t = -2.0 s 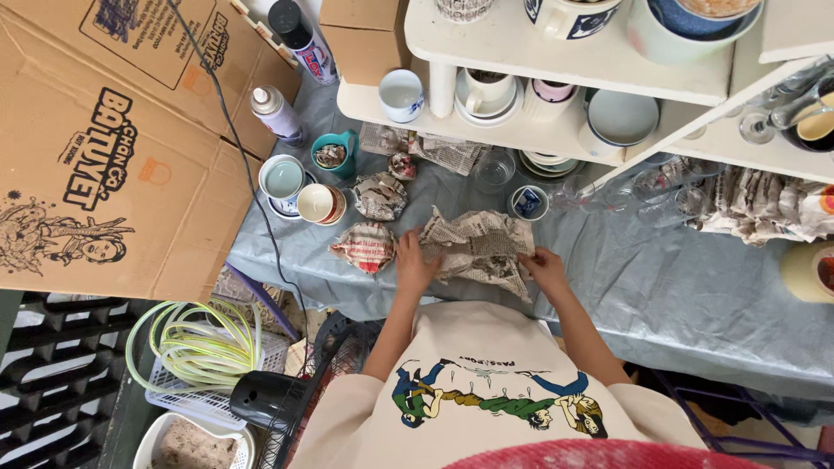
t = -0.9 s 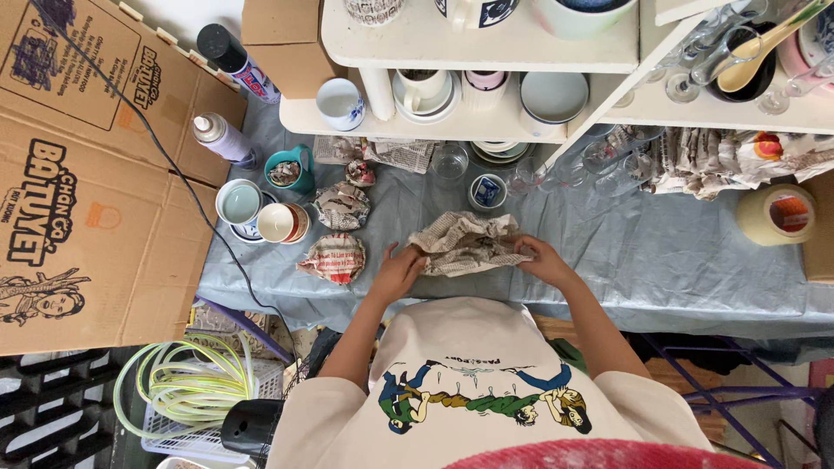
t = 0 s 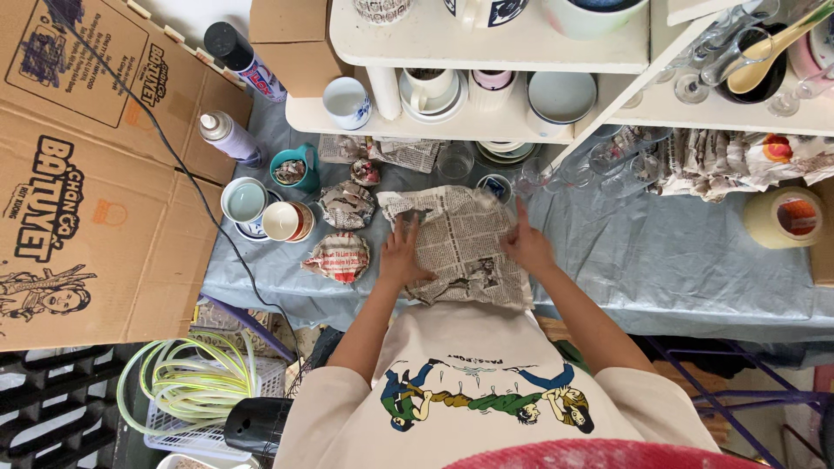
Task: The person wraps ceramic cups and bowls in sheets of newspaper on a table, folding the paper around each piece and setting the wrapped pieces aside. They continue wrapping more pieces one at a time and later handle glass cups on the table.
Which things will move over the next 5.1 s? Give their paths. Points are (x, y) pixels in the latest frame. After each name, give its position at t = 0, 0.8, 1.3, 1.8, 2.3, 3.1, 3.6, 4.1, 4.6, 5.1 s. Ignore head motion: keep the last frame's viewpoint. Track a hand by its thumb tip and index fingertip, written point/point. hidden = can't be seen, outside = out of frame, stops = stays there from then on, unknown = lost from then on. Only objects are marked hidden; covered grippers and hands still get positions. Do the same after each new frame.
black-and-white newspaper sheet: (456, 244) (466, 246) (473, 241) (474, 240) (468, 257) (482, 259) (472, 261) (477, 257) (479, 255) (520, 255)
left hand: (435, 280)/(415, 215) (408, 287)/(423, 263) (428, 259)/(418, 239) (430, 249)/(414, 224) (428, 277)/(416, 238) (448, 279)/(436, 237) (439, 266)/(430, 248) (418, 258)/(405, 244) (437, 249)/(428, 244) (468, 297)/(451, 244)
right hand: (503, 244)/(520, 199) (529, 306)/(499, 276) (521, 247)/(521, 248) (519, 230)/(532, 224) (506, 228)/(506, 229) (535, 222)/(540, 219) (476, 279)/(488, 244) (484, 269)/(493, 239) (475, 277)/(458, 251) (519, 307)/(520, 294)

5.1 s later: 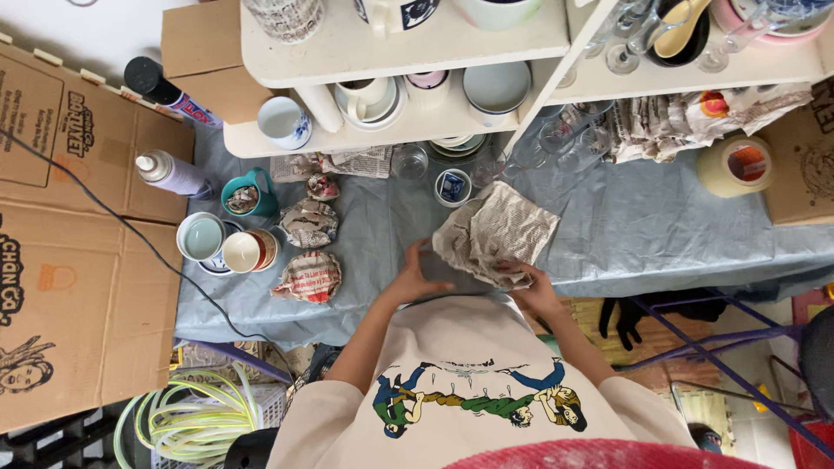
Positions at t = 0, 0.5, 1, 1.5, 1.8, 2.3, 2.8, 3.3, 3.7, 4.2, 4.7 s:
black-and-white newspaper sheet: (496, 234) (500, 246) (492, 248) (482, 256) (486, 255) (488, 253) (490, 249) (493, 257) (486, 258) (465, 254) (455, 244)
left hand: (450, 287)/(424, 236) (478, 269)/(481, 256) (466, 253)/(462, 253) (455, 276)/(436, 253) (465, 267)/(446, 236) (494, 279)/(490, 250) (484, 269)/(485, 243) (480, 270)/(492, 257) (482, 275)/(477, 246) (474, 274)/(456, 242) (437, 256)/(418, 248)
right hand: (504, 288)/(502, 274) (527, 267)/(525, 267) (523, 242)/(537, 243) (491, 265)/(500, 247) (497, 258)/(513, 236) (527, 241)/(542, 236) (489, 265)/(492, 242) (519, 258)/(529, 249) (515, 258)/(522, 248) (456, 252)/(466, 233) (448, 252)/(439, 228)

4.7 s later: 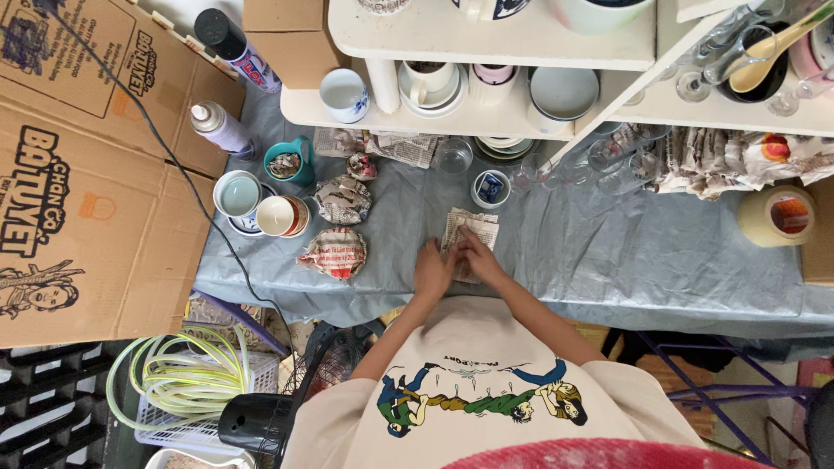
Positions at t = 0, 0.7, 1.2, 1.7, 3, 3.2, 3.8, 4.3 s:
black-and-white newspaper sheet: (470, 241) (464, 248) (421, 227) (388, 138) stops
newspaper sheet with red headlines: (335, 253) (335, 253) (335, 253) (335, 253) (324, 242) (325, 236) (400, 224) (443, 226)
left hand: (452, 250)/(433, 238) (462, 241)/(445, 233) (386, 154)/(388, 126) (405, 154)/(389, 126) (342, 243)/(318, 252) (348, 240)/(308, 240) (415, 249)/(390, 222) (377, 222)/(394, 225)
right hand: (463, 247)/(457, 222) (468, 244)/(489, 224) (428, 207)/(423, 197) (394, 101)/(397, 91) (336, 221)/(347, 206) (335, 233)/(340, 225) (410, 234)/(412, 217) (456, 228)/(461, 206)

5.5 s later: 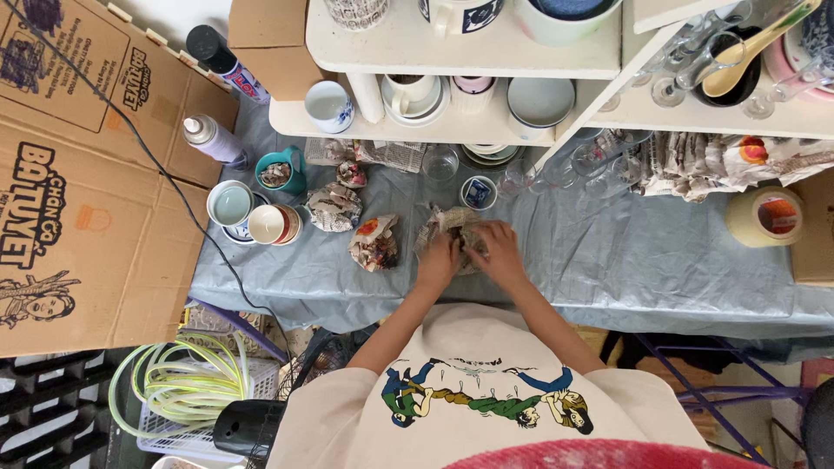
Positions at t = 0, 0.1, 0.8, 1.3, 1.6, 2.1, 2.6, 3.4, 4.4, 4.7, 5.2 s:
newspaper sheet with red headlines: (455, 234) (462, 238) (455, 232) (475, 244) (497, 253) (509, 254) (550, 252) (514, 247) (566, 251) (557, 255) (554, 254)
small white ceramic dish: hidden hidden (445, 232) (428, 234) (419, 219) stops
left hand: (460, 241)/(450, 241) (456, 241)/(441, 231) (427, 235)/(420, 222) (409, 229)/(405, 220) (404, 209)/(397, 202) (457, 249)/(449, 224) (539, 264)/(504, 233) (478, 242)/(474, 235) (505, 242)/(495, 225) (535, 273)/(539, 244) (531, 267)/(525, 239)
right hand: (475, 249)/(479, 228) (473, 253)/(477, 228) (548, 247)/(553, 243) (518, 243)/(518, 237) (567, 239)/(590, 223) (568, 252)/(572, 252) (582, 288)/(610, 294) (560, 252)/(559, 256) (631, 262)/(650, 249) (573, 260)/(569, 237) (562, 260)/(573, 229)

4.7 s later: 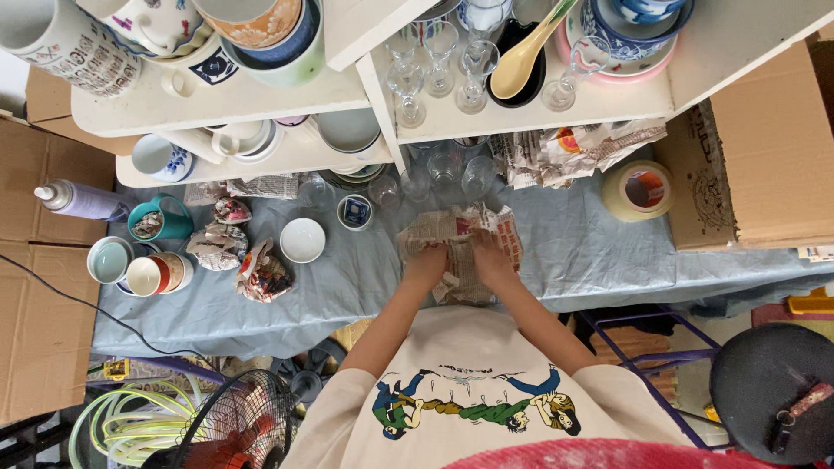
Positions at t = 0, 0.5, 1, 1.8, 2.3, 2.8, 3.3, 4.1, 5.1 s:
newspaper sheet with colourful photos: (263, 271) (263, 271) (263, 271) (313, 269) (402, 238) (391, 265) (255, 298) (256, 287) (306, 257)
small white ceramic dish: (302, 240) (302, 240) (302, 240) (302, 240) (302, 240) (302, 240) (302, 240) (298, 244) (346, 126)
small white ceramic dish: hidden hidden hidden hidden hidden (396, 260) (300, 238) (293, 239) (334, 120)
left hand: (442, 273)/(442, 244) (441, 267)/(430, 240) (425, 250)/(410, 224) (309, 286)/(300, 281) (380, 259)/(375, 243) (358, 262)/(360, 250) (219, 326)/(230, 322) (219, 307)/(227, 304) (268, 263)/(266, 245)
right hand: (477, 254)/(470, 232) (466, 255)/(473, 223) (468, 245)/(478, 210) (382, 279)/(379, 251) (442, 227)/(442, 217) (418, 257)/(422, 260) (317, 236)/(321, 241) (319, 237)/(321, 239) (380, 129)/(388, 139)

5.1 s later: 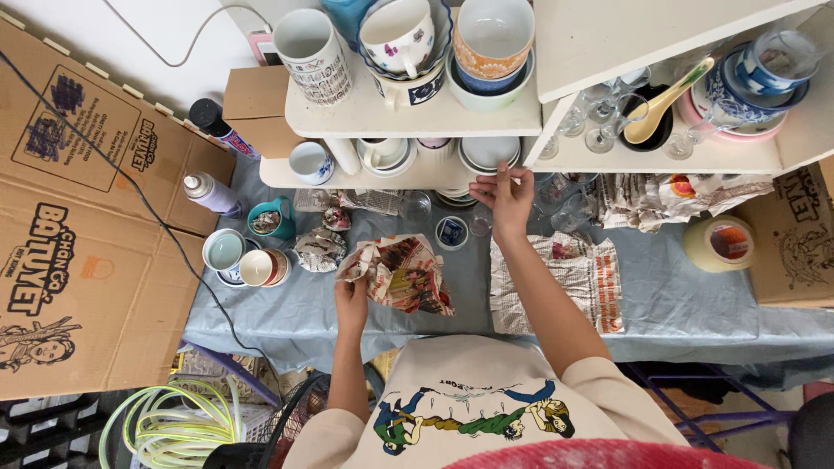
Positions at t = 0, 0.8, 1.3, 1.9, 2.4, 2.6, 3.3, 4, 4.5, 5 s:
newspaper sheet with colourful photos: (397, 272) (411, 272) (467, 272) (559, 294) (558, 277) (539, 287) (534, 292) (536, 288) (544, 277) (548, 278)
left hand: (363, 273)/(363, 256) (374, 266)/(376, 256) (452, 275)/(410, 252) (513, 283)/(507, 272) (549, 305)/(555, 292) (519, 299)/(510, 269) (502, 310)/(493, 293) (520, 296)/(505, 263) (471, 285)/(467, 269) (318, 231)/(286, 266)
right hand: (504, 163)/(506, 173) (481, 192)/(482, 190) (494, 280)/(495, 269) (571, 323)/(578, 310) (550, 318)/(558, 293) (548, 298)/(555, 268) (513, 300)/(518, 276) (522, 295)/(523, 263) (518, 285)/(521, 256) (482, 304)/(490, 281)

